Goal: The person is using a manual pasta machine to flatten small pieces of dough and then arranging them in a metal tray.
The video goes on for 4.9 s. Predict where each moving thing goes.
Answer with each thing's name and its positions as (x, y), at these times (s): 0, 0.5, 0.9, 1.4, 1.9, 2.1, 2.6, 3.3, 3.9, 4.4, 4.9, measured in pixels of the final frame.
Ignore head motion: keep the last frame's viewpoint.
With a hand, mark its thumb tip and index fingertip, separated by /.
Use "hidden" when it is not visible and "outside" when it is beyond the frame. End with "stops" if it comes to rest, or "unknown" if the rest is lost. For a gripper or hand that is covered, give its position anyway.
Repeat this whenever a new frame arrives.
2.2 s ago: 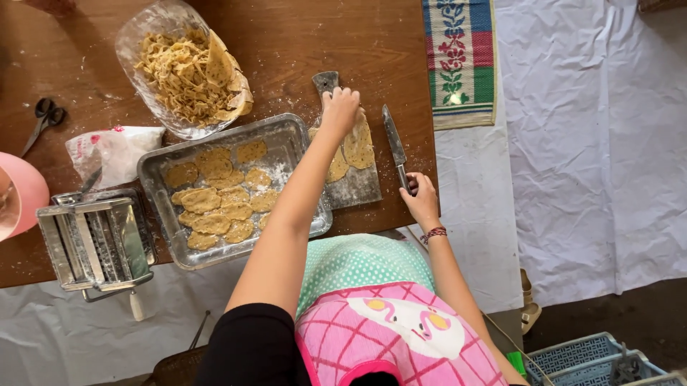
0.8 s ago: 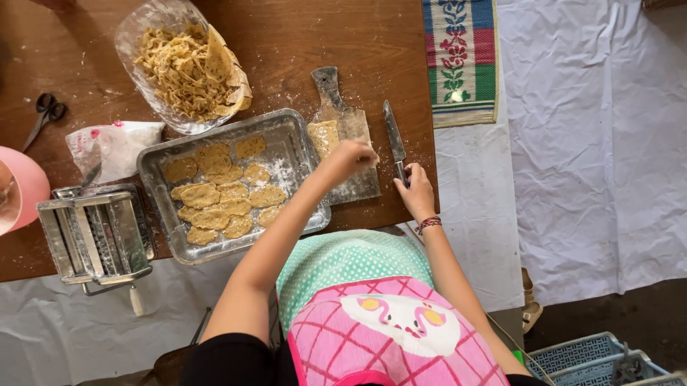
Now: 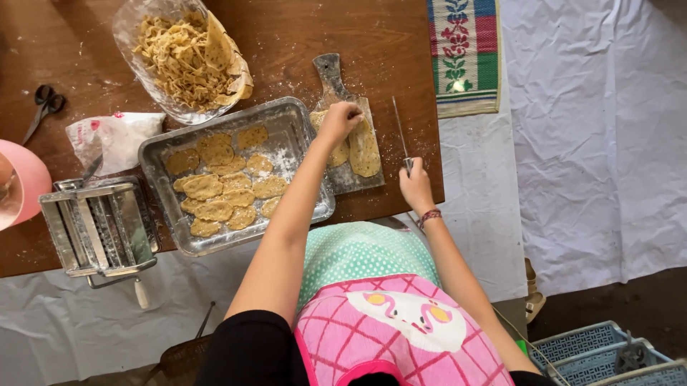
kitchen knife: (404, 139) (365, 150) (365, 145) (365, 149) (379, 202) (383, 211) (406, 161) (383, 121) stops
long dough strip: (363, 147) (369, 145) (369, 145) (369, 145) (369, 145) (369, 145) (367, 148) (365, 150) (364, 154) (330, 169) (277, 194)
left hand: (363, 122)/(363, 117) (353, 138)/(354, 123) (361, 153)/(358, 130) (360, 157)/(358, 131) (359, 156)/(358, 129) (359, 156)/(359, 128) (357, 129)/(356, 112) (355, 127)/(352, 116) (363, 142)/(360, 137) (335, 174)/(334, 172) (272, 189)/(273, 184)
right hand: (402, 171)/(406, 165) (370, 173)/(372, 176) (366, 169)/(372, 175) (364, 171)/(371, 179) (375, 220)/(380, 228) (383, 237)/(390, 245) (406, 187)/(414, 183) (363, 124)/(365, 112) (360, 134)/(360, 125) (344, 169)/(343, 167) (296, 194)/(295, 190)

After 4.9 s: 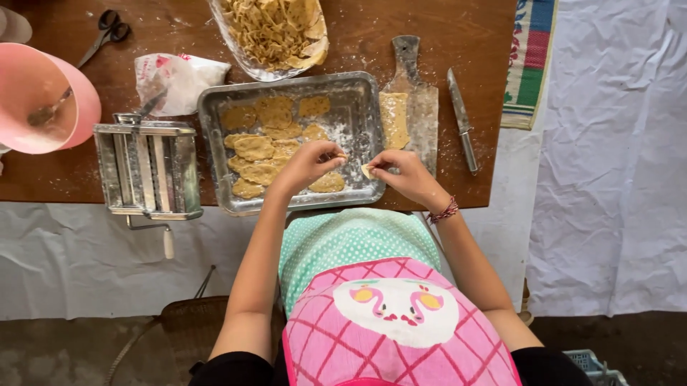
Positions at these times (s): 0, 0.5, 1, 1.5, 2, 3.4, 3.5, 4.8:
long dough strip: (367, 170) (358, 168) (357, 155) (356, 154) (355, 135) (358, 106) stops
long dough strip: (341, 158) (325, 158) (322, 155) (321, 153) (316, 157) (359, 162) stops
left hand: (344, 165)/(345, 160) (329, 166)/(330, 160) (329, 164)/(331, 159) (327, 162)/(329, 157) (322, 161)/(323, 156) (363, 140)/(362, 137) (366, 141)/(363, 137) (360, 141)/(365, 130)
right hand: (371, 174)/(370, 170) (355, 152)/(355, 148) (348, 120)/(349, 118) (347, 121)/(349, 119) (358, 101)/(355, 99) (363, 176)/(364, 161) (362, 182)/(362, 164) (364, 190)/(360, 186)

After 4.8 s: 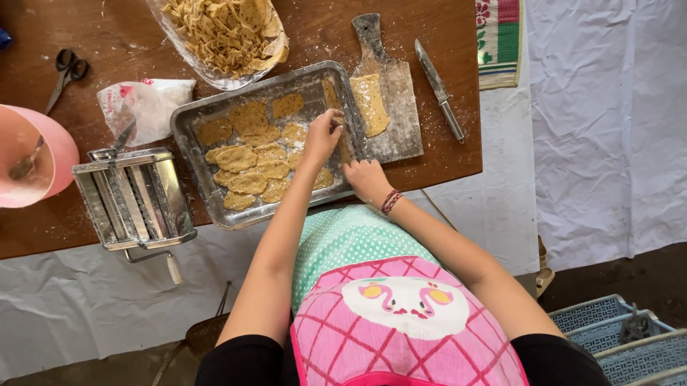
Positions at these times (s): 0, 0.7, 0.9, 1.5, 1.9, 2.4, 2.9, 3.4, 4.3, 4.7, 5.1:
kitchen knife: (439, 91) (439, 91) (439, 91) (439, 91) (439, 91) (439, 91) (439, 91) (439, 91) (439, 91) (432, 93) (402, 98)
long dough strip: (345, 146) (343, 143) (345, 147) (354, 164) stops
short dough strip: (369, 104) (369, 104) (369, 104) (369, 104) (370, 110) (369, 118) (368, 117) (384, 112) (383, 106) (389, 103) (389, 103)
left hand: (342, 128)/(344, 115) (338, 119)/(340, 106) (339, 119)/(339, 107) (333, 114)/(332, 102) (360, 95)/(362, 85) (357, 95)/(359, 80) (359, 97)/(360, 80) (377, 123)/(376, 110) (361, 96)/(359, 91) (380, 122)/(375, 96) (385, 123)/(376, 91)
right hand: (356, 176)/(351, 173) (364, 172)/(352, 167) (363, 179)/(354, 174) (362, 172)/(359, 168) (374, 105)/(372, 89) (365, 97)/(371, 87) (365, 92)/(366, 83) (393, 110)/(390, 104) (394, 74)/(393, 57) (440, 131)/(446, 119) (405, 115)/(407, 130)

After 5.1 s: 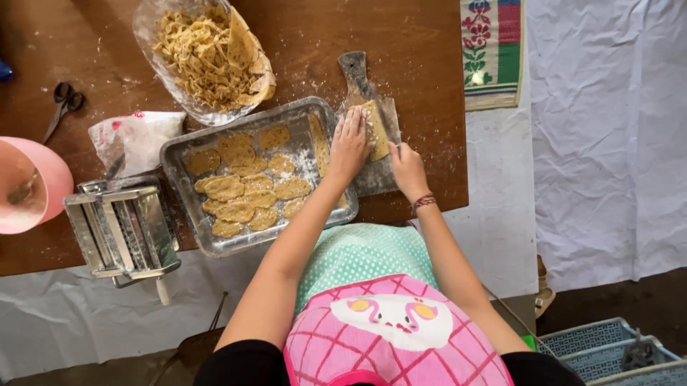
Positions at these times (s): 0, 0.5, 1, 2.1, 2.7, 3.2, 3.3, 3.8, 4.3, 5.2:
kitchen knife: (386, 129) (381, 137) (398, 174) (416, 128) (408, 118) (415, 129) stops
short dough strip: hidden hidden hidden (365, 133) (366, 143) (348, 160) (335, 160) (305, 144) (312, 145) (306, 136)
left hand: (373, 149)/(364, 119) (371, 149)/(364, 119) (372, 146)/(364, 116) (355, 122)/(352, 115) (360, 132)/(357, 123) (347, 166)/(341, 161) (330, 163)/(324, 158) (303, 127)/(304, 120) (305, 119)/(307, 121) (319, 150)/(314, 139)
right hand: (390, 145)/(394, 159) (380, 153)/(389, 162) (393, 192)/(401, 204) (422, 156)/(432, 149) (397, 143)/(412, 112) (351, 165)/(346, 161) (337, 165)/(334, 162) (307, 155)/(312, 146) (310, 164)/(314, 155) (372, 127)/(372, 117)

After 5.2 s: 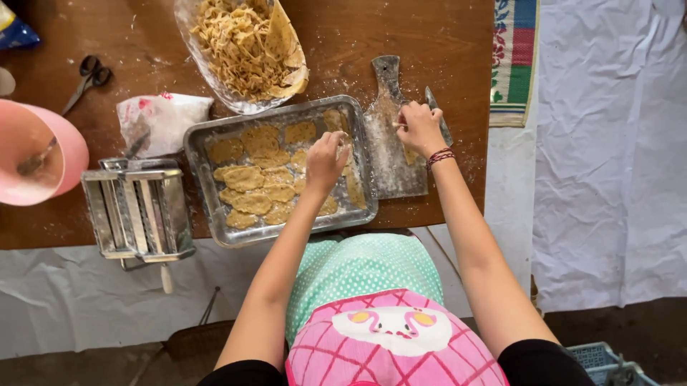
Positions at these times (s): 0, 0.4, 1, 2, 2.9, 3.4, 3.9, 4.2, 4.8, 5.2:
short dough strip: (408, 145) (397, 146) (352, 186) hidden hidden (348, 182) stops
small round dough piece: (299, 159) (299, 159) (299, 159) (307, 165) (282, 211) (282, 225) (163, 242) (84, 226) (117, 206) (114, 208)
pasta machine crank handle: (166, 279) (166, 279) (166, 279) (166, 279) (166, 279) (166, 279) (166, 279) (166, 279) (164, 263) (143, 271)
left hand: (349, 149)/(346, 138) (394, 167)/(385, 142) (357, 201)/(356, 198) (310, 213)/(307, 209) (282, 206)/(288, 208) (277, 224)/(283, 229) (157, 237)/(167, 245) (80, 222)/(91, 221) (123, 212)/(125, 202) (112, 200)/(116, 195)
right hand: (400, 131)/(402, 122) (398, 154)/(392, 136) (353, 186)/(351, 177) (312, 178)/(310, 157) (273, 210)/(277, 208) (285, 212)/(295, 226) (215, 227)/(223, 245) (177, 272)/(190, 264) (156, 270)/(171, 255) (124, 288)/(129, 270)

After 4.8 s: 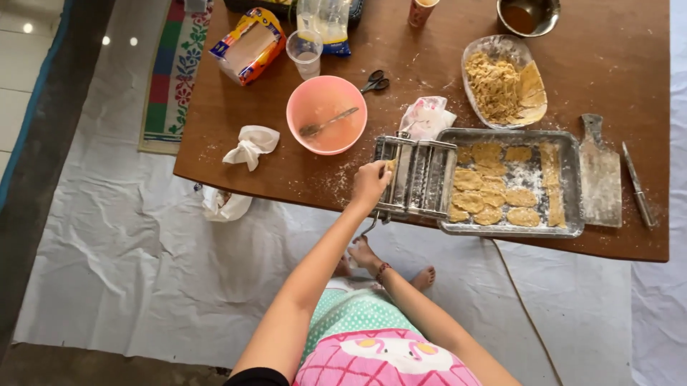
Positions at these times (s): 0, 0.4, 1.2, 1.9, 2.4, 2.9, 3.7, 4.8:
pasta machine crank handle: (357, 242) (340, 244) (384, 270) (382, 271) (399, 255) (380, 241) (407, 259) (403, 258)
left hand: (391, 173)/(390, 167) (390, 161)/(389, 159) (380, 157)/(387, 170) (382, 158)/(392, 170) (384, 170)/(388, 174) (392, 168)/(393, 175) (373, 154)/(382, 166) (399, 139)/(383, 151)
right hand: (345, 248)/(354, 240) (317, 256)/(316, 244) (372, 261)/(373, 255) (373, 249)/(372, 255) (384, 247)/(389, 255) (368, 239)/(372, 244) (391, 249)/(401, 256) (391, 248)/(393, 257)

